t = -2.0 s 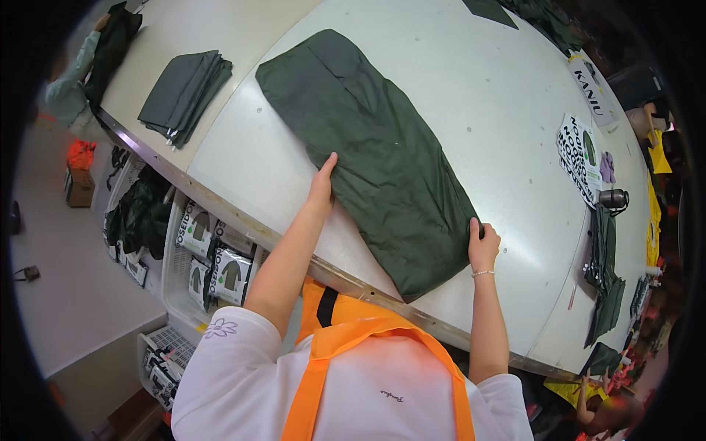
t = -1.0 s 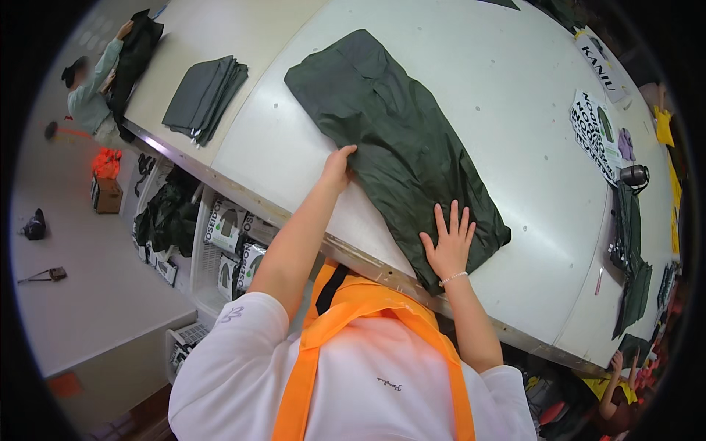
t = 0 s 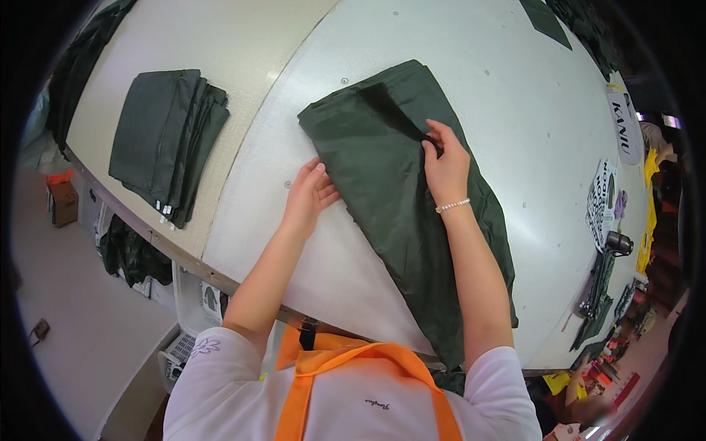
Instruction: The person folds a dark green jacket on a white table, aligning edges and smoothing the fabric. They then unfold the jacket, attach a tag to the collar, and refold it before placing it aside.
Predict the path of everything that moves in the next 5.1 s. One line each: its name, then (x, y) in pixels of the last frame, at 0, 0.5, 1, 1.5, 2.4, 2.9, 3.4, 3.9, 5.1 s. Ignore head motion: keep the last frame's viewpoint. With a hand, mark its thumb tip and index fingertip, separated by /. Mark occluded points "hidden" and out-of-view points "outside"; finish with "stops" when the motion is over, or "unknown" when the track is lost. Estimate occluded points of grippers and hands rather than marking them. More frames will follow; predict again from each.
dark green folded jacket: (410, 204) (410, 205) (408, 211) (408, 211) (362, 239) (381, 230) (404, 206) (401, 199) (401, 200)
pink-handled thread snips: (566, 322) (566, 322) (566, 322) (566, 322) (566, 322) (564, 314) (532, 223) (413, 99) (419, 79)
left hand: (320, 165)/(325, 162) (373, 126)/(373, 105) (387, 136)/(385, 113) (388, 135)/(386, 112) (319, 104)/(316, 81) (360, 118)/(335, 109) (373, 88)/(363, 85) (392, 74)/(389, 85) (412, 70)/(406, 81)
right hand: (428, 142)/(430, 124) (396, 123)/(392, 118) (385, 97)/(389, 98) (389, 99)/(389, 96) (546, 329)/(547, 329) (560, 313)/(564, 311) (525, 225)/(529, 212) (414, 111)/(420, 98) (426, 95)/(430, 82)

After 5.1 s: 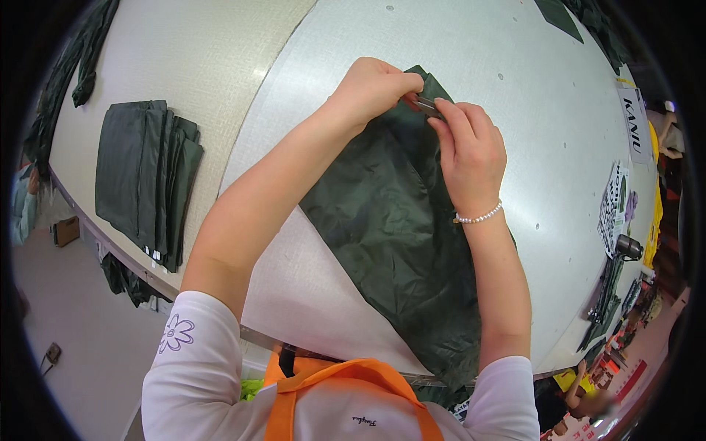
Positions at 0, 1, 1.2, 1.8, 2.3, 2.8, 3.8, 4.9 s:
dark green folded jacket: (406, 220) (418, 217) (426, 212) (422, 216) (450, 278) (435, 252) (410, 253) (395, 238)
pink-handled thread snips: (428, 107) (564, 250) stops
left hand: (417, 86)/(410, 100) (357, 238)/(353, 241) (369, 229)/(360, 213) (352, 211)/(362, 187) (333, 311)/(397, 302) (366, 251)/(372, 248) (424, 275)/(438, 240) (458, 341)/(477, 318)
right hand: (435, 120)/(442, 105) (468, 183)/(463, 191) (472, 172)/(468, 165) (462, 177)/(447, 129) (536, 254)/(531, 257) (488, 178)/(499, 183) (520, 309)/(530, 295) (477, 336)/(503, 328)

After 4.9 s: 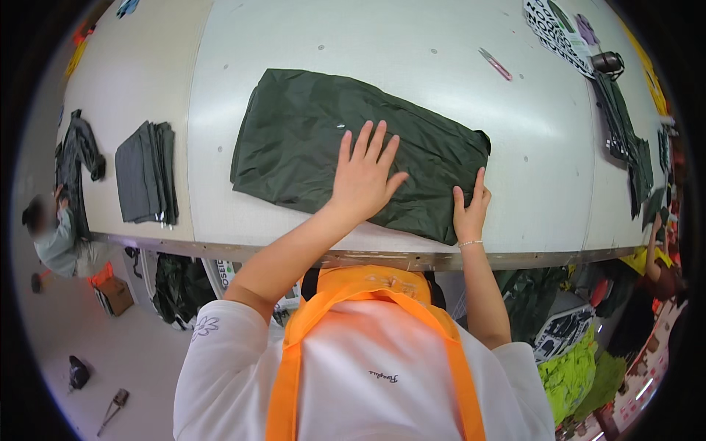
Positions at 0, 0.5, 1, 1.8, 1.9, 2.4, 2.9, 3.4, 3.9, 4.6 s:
dark green folded jacket: (359, 152) (355, 149) (325, 164) (340, 178) (330, 185) (351, 173) (320, 144) (340, 211) (344, 201) (336, 219)
left hand: (403, 176)/(398, 137) (404, 169)/(392, 136) (329, 156)/(353, 140) (262, 197)/(246, 179) (312, 178)/(283, 148) (275, 148)/(268, 146) (255, 166)/(240, 143) (306, 274)/(303, 262) (322, 209)/(273, 182) (322, 265)/(294, 247)
right hand: (457, 188)/(483, 168) (473, 194)/(486, 170) (279, 108)/(304, 90) (379, 156)/(406, 122) (358, 149)/(362, 106) (384, 102)/(403, 94) (416, 142)/(411, 102) (409, 232)/(418, 222) (369, 188)/(386, 148) (368, 242)/(394, 193)

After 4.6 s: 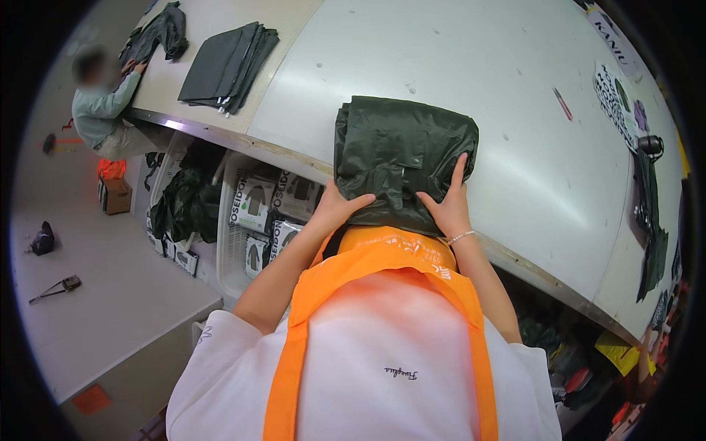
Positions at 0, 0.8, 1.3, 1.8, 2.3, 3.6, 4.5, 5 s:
dark green folded jacket: (404, 160) (338, 74) (360, 78) (464, 169) (375, 152) (437, 151) (392, 119) (382, 128)
dark green zip pouch: (218, 63) (218, 63) (267, 57) (370, 101) (356, 81) (374, 81) (406, 81) (401, 81)
left hand: (370, 198)/(345, 177) (304, 98)/(303, 104) (297, 82)/(297, 70) (385, 132)/(385, 128) (335, 110)/(337, 107) (414, 148)/(417, 137) (395, 151)/(397, 143) (397, 154)/(402, 150)
right hand: (423, 195)/(465, 156) (336, 115)/(341, 82) (367, 114)/(369, 85) (445, 217)/(469, 197) (387, 173)/(393, 141) (395, 136)/(399, 122) (423, 112)/(424, 98) (397, 111)/(398, 109)

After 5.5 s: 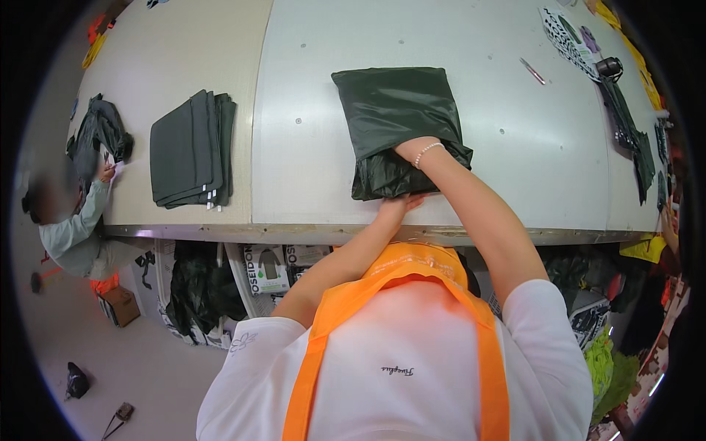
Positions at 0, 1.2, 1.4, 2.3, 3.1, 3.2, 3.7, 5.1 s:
dark green folded jacket: (392, 173) (425, 167) (440, 162) (492, 159) (482, 184) (482, 179) hidden hidden
dark green zip pouch: (399, 119) (414, 126) (416, 125) (445, 143) (440, 150) (443, 149) (445, 142) (440, 185)
left hand: (409, 184)/(414, 178) (413, 197)/(410, 196) (414, 172)/(409, 162) (461, 174)/(484, 138) (459, 198)/(474, 191) (461, 191)/(478, 184) (463, 178)/(480, 171) (480, 176)/(480, 159)
right hand: (379, 120)/(386, 96) (432, 190)/(424, 190) (428, 191)/(421, 193) (479, 196)/(480, 196) (489, 212)/(495, 204) (464, 224)/(465, 214) (442, 222)/(441, 220) (482, 153)/(481, 156)

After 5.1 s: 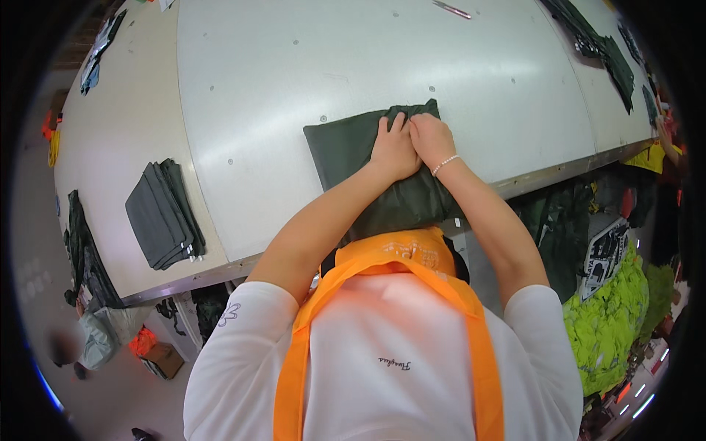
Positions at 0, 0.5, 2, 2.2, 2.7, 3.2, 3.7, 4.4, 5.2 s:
POSEIDON printed plastic package: hidden hidden (404, 157) (405, 169) (330, 355) (363, 317) hidden hidden hidden
green jacket with mesh lining: hidden hidden hidden hidden hidden hidden (559, 248) (570, 242) (635, 310)
left hand: (421, 146)/(417, 128) (401, 112)/(396, 107) (383, 184)/(340, 169) (394, 214)/(343, 222) (330, 399)/(326, 413) (420, 299)/(399, 294) (550, 158)/(555, 133) (548, 144)/(553, 119) (634, 328)/(634, 328)
right hand: (414, 122)/(416, 124) (415, 104)/(411, 100) (456, 161)/(460, 152) (455, 157)/(456, 139) (363, 333)/(344, 314) (473, 262)/(472, 256) (531, 245)/(529, 246) (579, 245)/(578, 242) (644, 329)/(648, 315)

